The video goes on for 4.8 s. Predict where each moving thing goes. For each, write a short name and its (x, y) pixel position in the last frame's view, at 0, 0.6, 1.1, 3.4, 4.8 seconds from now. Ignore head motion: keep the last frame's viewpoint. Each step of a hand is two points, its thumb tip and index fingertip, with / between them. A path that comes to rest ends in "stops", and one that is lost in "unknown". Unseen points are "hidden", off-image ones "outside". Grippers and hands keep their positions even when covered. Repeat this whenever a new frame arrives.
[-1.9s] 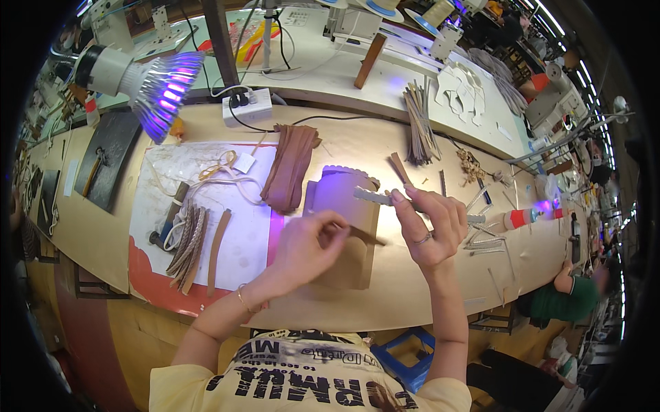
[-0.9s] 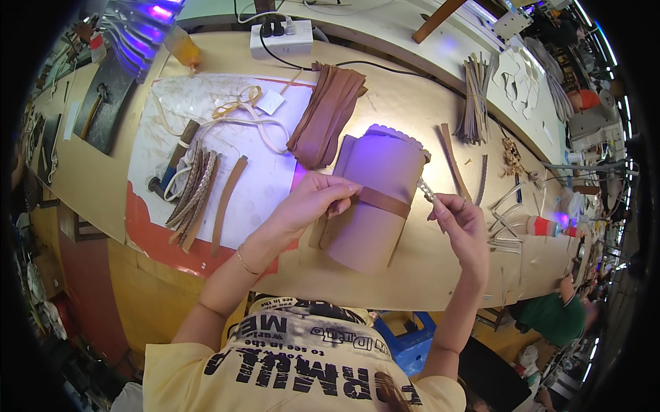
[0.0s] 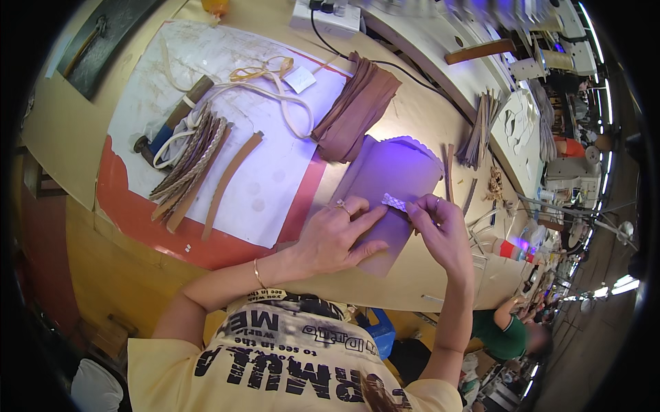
brown leather strip: (396, 212) (401, 191) (402, 172) (394, 169) (393, 166)
metallic braided strip: (403, 206) (414, 189) (409, 151) (410, 163) (402, 161)
left hand: (382, 246)/(380, 208) (361, 220)/(384, 190) (362, 206)/(389, 176) (383, 170)/(387, 158) (384, 160)/(379, 140)
right hand: (409, 206)/(410, 217) (417, 188)/(411, 196) (415, 152)/(411, 165) (415, 163)/(411, 174) (408, 163)/(407, 172)

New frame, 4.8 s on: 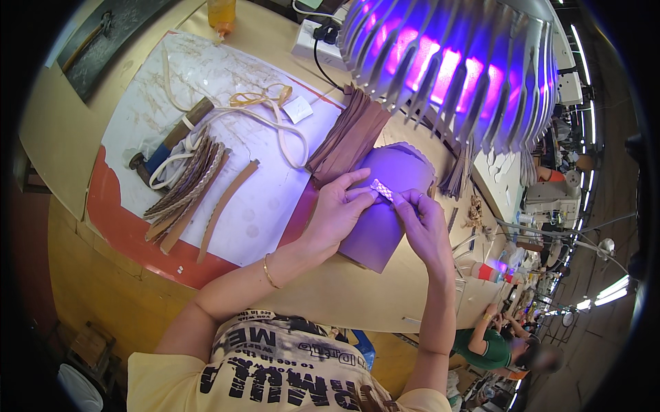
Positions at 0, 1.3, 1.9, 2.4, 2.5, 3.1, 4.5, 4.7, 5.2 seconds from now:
left hand: (373, 194)/(368, 173) (372, 190)/(369, 171) (375, 184)/(369, 164) (357, 179)/(355, 152) (357, 181)/(357, 152) (360, 184)/(358, 154) (370, 181)/(358, 164) (367, 182)/(356, 165) (366, 182)/(353, 167)
right hand: (396, 197)/(394, 205) (394, 197)/(395, 204) (390, 198)/(393, 203) (389, 196)/(390, 203) (390, 196)/(390, 201) (389, 196)/(390, 202) (406, 206)/(409, 210) (404, 208)/(406, 215) (401, 208)/(404, 219)

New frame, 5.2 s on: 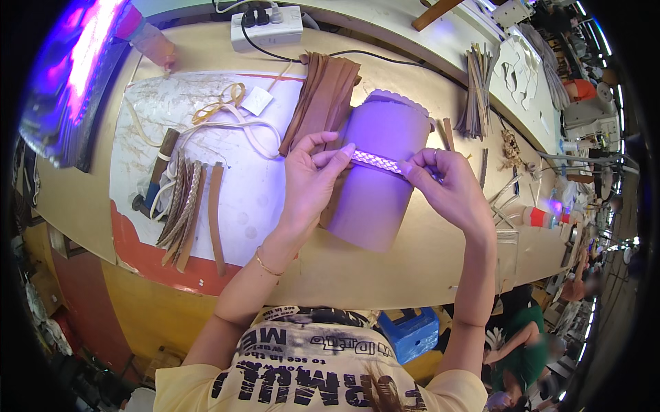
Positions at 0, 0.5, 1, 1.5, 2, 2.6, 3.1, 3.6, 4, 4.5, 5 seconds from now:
brown leather strip: (375, 168) (375, 171) (383, 174) (391, 177) (382, 176) (376, 183) (379, 184) (382, 184) (385, 184) stops
metallic braided strip: (386, 164) (385, 166) (389, 168) (400, 172) (391, 173) (387, 180) (384, 179) (387, 179) (357, 165) (391, 178) (393, 179)
left hand: (351, 149)/(337, 136) (347, 152)/(337, 143) (375, 206)/(368, 156) (378, 211)/(363, 154) (363, 204)/(353, 154) (356, 214)/(349, 158) (392, 244)/(402, 190) (399, 247)/(404, 192) (398, 245)/(402, 194) (400, 257)/(412, 199) (405, 267)/(392, 189)
right hand: (401, 168)/(411, 179) (401, 169)/(412, 182) (398, 169)/(405, 177) (420, 181)/(420, 190) (407, 181)/(405, 194) (402, 190)/(399, 197) (403, 182)/(408, 196) (407, 175)/(416, 197) (398, 179)/(405, 186) (419, 190)/(425, 200) (418, 192)/(423, 205)

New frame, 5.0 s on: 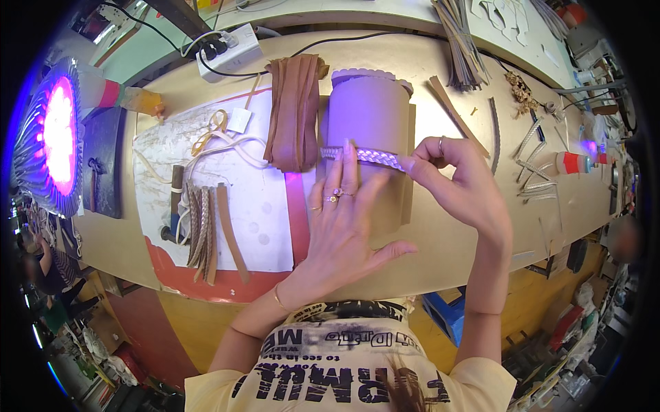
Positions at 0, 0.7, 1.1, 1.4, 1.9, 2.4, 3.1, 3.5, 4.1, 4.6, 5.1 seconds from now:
left hand: (414, 248)/(377, 167) (406, 228)/(378, 164) (407, 245)/(386, 162) (408, 253)/(360, 156) (404, 246)/(356, 153) (401, 246)/(355, 155) (384, 229)/(345, 153) (393, 238)/(380, 170) (409, 227)/(390, 173) (410, 220)/(399, 168) (404, 218)/(398, 169)
right hand: (404, 164)/(418, 176) (339, 148)/(361, 147) (409, 157)/(427, 170) (415, 162)/(430, 174) (412, 162)/(423, 175) (404, 162)/(410, 172) (412, 161)/(412, 178) (397, 166)/(399, 180) (406, 162)/(422, 174) (408, 159)/(425, 172) (396, 158)/(417, 173)

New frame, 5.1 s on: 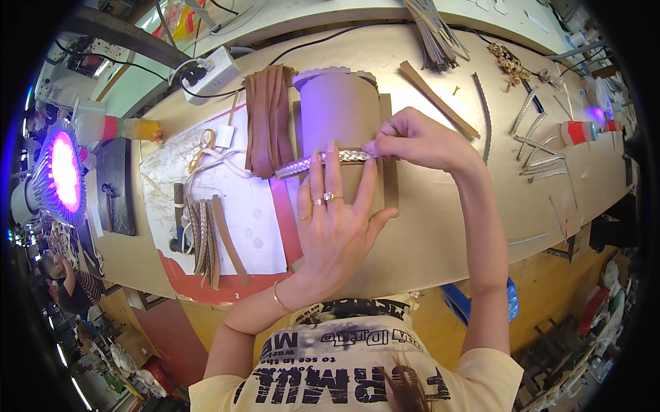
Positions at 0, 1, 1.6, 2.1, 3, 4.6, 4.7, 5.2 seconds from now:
left hand: (386, 211)/(369, 162) (388, 210)/(368, 160) (391, 216)/(368, 167) (392, 221)/(369, 170) (391, 223)/(364, 170) (394, 224)/(356, 169) (386, 225)/(352, 165) (388, 222)/(355, 166)
right hand: (365, 150)/(393, 163) (368, 147)/(384, 151) (376, 155)/(384, 164) (373, 160)/(378, 169) (371, 161)/(375, 168) (369, 158)/(384, 177) (390, 146)/(391, 164) (389, 168)/(392, 156)

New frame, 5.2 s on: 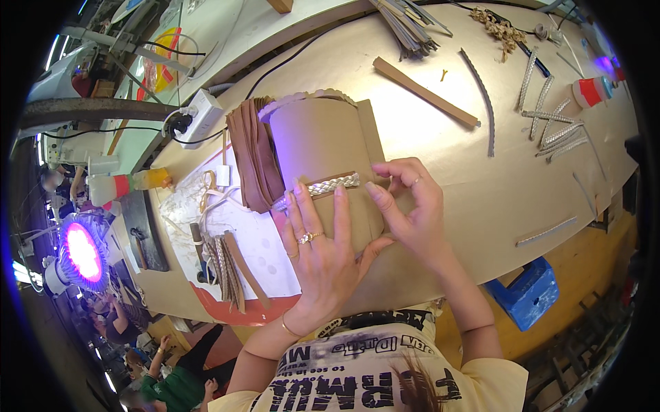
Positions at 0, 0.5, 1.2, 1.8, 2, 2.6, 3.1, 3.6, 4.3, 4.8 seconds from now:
brown leather strip: (328, 177) (326, 178) (325, 178) (331, 190) (328, 191) (328, 191) (336, 190) (321, 200) (370, 197) (361, 207)
metallic braided strip: (329, 185) (328, 185) (326, 185) (331, 182) (329, 182) (328, 184) (334, 183) (319, 192) (376, 189) (358, 200)
right hand: (376, 185)/(377, 171) (359, 180)/(359, 175) (354, 181)/(359, 175) (354, 173)/(360, 180) (354, 175)/(359, 182) (351, 175)/(355, 178) (363, 229)/(378, 176) (331, 242)/(355, 169) (420, 169)/(427, 137) (376, 227)/(384, 169)

